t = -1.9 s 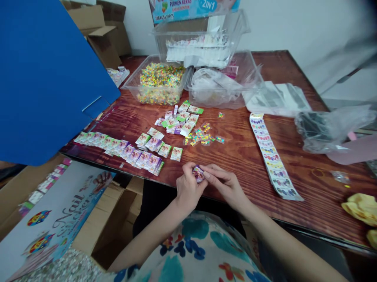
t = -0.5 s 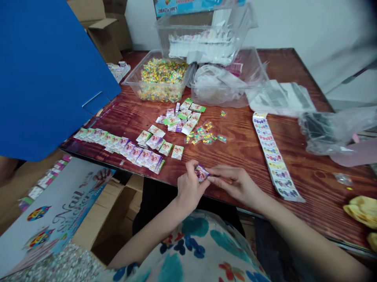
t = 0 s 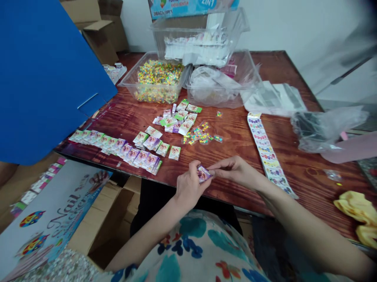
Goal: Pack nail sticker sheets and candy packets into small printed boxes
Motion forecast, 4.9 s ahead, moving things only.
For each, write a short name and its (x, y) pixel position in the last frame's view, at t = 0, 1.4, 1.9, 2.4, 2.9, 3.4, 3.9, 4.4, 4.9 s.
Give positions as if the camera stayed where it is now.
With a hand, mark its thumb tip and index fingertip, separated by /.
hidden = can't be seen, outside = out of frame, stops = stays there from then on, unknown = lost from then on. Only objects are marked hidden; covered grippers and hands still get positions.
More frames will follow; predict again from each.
small purple printed box: (203, 174) (161, 146) stops
nail sticker sheet: hidden hidden hidden hidden (266, 152) (243, 159) (226, 170) (217, 166) (211, 162)
left hand: (208, 177)/(199, 163) (192, 191)/(205, 194) unknown
right hand: (211, 174)/(204, 171) (166, 140)/(166, 141) (199, 135)/(197, 135) (263, 138)/(264, 136) (263, 148)/(260, 141) (257, 146)/(251, 146) (233, 159)/(224, 152) (222, 170)/(215, 156) (220, 168)/(209, 159)

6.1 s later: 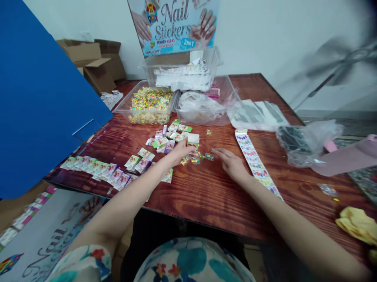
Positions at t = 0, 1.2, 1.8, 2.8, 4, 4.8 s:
small green printed box: (190, 139) (191, 189) (194, 192) (193, 194) (191, 195) (190, 198)
clear candy packet: (210, 157) (200, 188) (198, 188) hidden hidden hidden
left hand: (196, 150)/(197, 144) (192, 190)/(193, 186) (196, 196)/(192, 185) (201, 195)/(192, 184) (201, 197)/(187, 186) (199, 200)/(186, 189)
right hand: (223, 158)/(211, 152) (202, 182)/(197, 184) (200, 182)/(193, 182) (200, 189)/(187, 185) (196, 199)/(188, 190) (195, 199)/(187, 192)

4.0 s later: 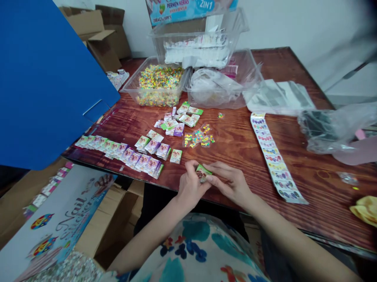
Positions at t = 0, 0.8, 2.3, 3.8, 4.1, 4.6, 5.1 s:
small green printed box: (203, 173) (201, 177) (194, 177) (174, 153) stops
small purple printed box: (178, 129) (178, 129) (178, 129) (198, 157) (204, 167) (203, 173) (205, 167)
nail sticker sheet: hidden hidden hidden (290, 153) (290, 153) (300, 167) (258, 195)
left hand: (211, 177)/(197, 166) (208, 180)/(196, 169) (199, 180)/(191, 170) (203, 159)/(198, 148) (210, 170)/(202, 159) (213, 177)/(207, 164) (222, 173)/(211, 165)
right hand: (208, 177)/(199, 168) (207, 177)/(198, 170) (199, 177)/(195, 177) (207, 152)/(203, 153) (269, 153)/(264, 142) (267, 144)/(265, 144) (231, 160)/(225, 160)

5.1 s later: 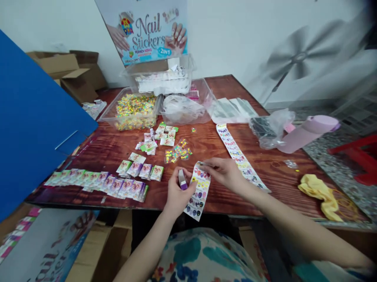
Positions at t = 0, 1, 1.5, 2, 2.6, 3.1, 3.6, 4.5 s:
small purple printed box: (183, 180) (164, 182) (164, 183) (163, 182) (162, 183) (173, 185) (179, 192) (179, 190)
nail sticker sheet: (199, 192) (173, 185) (173, 184) (169, 178) (166, 177) (167, 179) (171, 182) hidden
clear candy packet: hidden (183, 156) (186, 154) (177, 173) (176, 184) (175, 183) hidden hidden
left hand: (197, 182)/(188, 176) (179, 181)/(175, 179) (178, 184)/(170, 180) (176, 180)/(168, 177) (176, 178)/(169, 178) (178, 191)/(176, 179) (185, 193)/(181, 181) (190, 194)/(180, 182)
right hand: (201, 169)/(199, 170) (193, 189)/(181, 184) (191, 152)/(191, 152) (184, 172)/(186, 174) (180, 181)/(180, 179) (181, 183)/(176, 183) (185, 183)/(179, 184) (189, 182)/(187, 167)

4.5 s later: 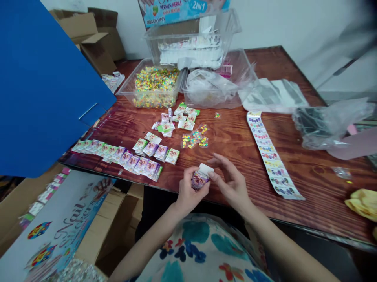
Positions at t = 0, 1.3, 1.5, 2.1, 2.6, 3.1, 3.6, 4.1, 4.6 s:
small purple printed box: (200, 179) (203, 185) (202, 185) (191, 163) (173, 154) (162, 149) stops
small green printed box: (189, 125) (189, 125) (189, 125) (189, 125) (189, 125) (189, 125) (189, 123) (197, 163) (196, 176)
left hand: (208, 183)/(198, 169) (202, 176)/(196, 172) (194, 172)/(195, 170) (196, 173)/(188, 165) (175, 162)/(174, 160) (164, 157)/(161, 151) (172, 152)/(171, 151) (203, 163)/(198, 157) (197, 159)/(207, 174)
right hand: (210, 172)/(211, 155) (207, 178)/(202, 177) (208, 182)/(199, 175) (193, 159)/(190, 154) (174, 148)/(173, 147) (165, 143)/(164, 143) (187, 128)/(187, 120) (245, 144)/(240, 138) (265, 142)/(263, 143)

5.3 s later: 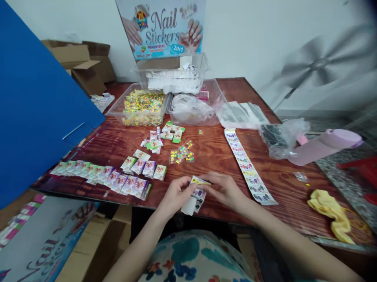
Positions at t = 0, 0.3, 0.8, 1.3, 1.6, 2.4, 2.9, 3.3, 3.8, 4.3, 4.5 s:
small green printed box: (188, 205) (182, 206) (177, 204) (175, 204) (176, 203) (183, 193) (187, 196) (188, 196) (186, 193) (188, 196) (184, 194)
nail sticker sheet: (199, 193) (196, 195) (192, 188) (183, 186) (180, 183) (190, 185) (189, 187) hidden hidden hidden hidden
clear candy packet: hidden hidden (187, 158) (187, 155) (187, 164) (187, 187) hidden hidden hidden hidden hidden
left hand: (202, 185)/(201, 186) (196, 186)/(197, 188) (187, 182)/(189, 193) (183, 182)/(185, 186) (180, 181)/(182, 184) (192, 199)/(182, 182) (191, 199)/(187, 188) (193, 198)/(188, 188) (195, 196)/(183, 186) (195, 200)/(185, 190) (193, 199)/(181, 187)
right hand: (201, 184)/(195, 180) (201, 189)/(192, 180) (198, 198)/(187, 192) (188, 159)/(191, 158) (187, 166)/(194, 168) (191, 185)/(192, 184) (189, 189)/(184, 188) (191, 191)/(179, 187) (191, 190)/(189, 174) (187, 194)/(188, 192) (186, 195)/(183, 194)

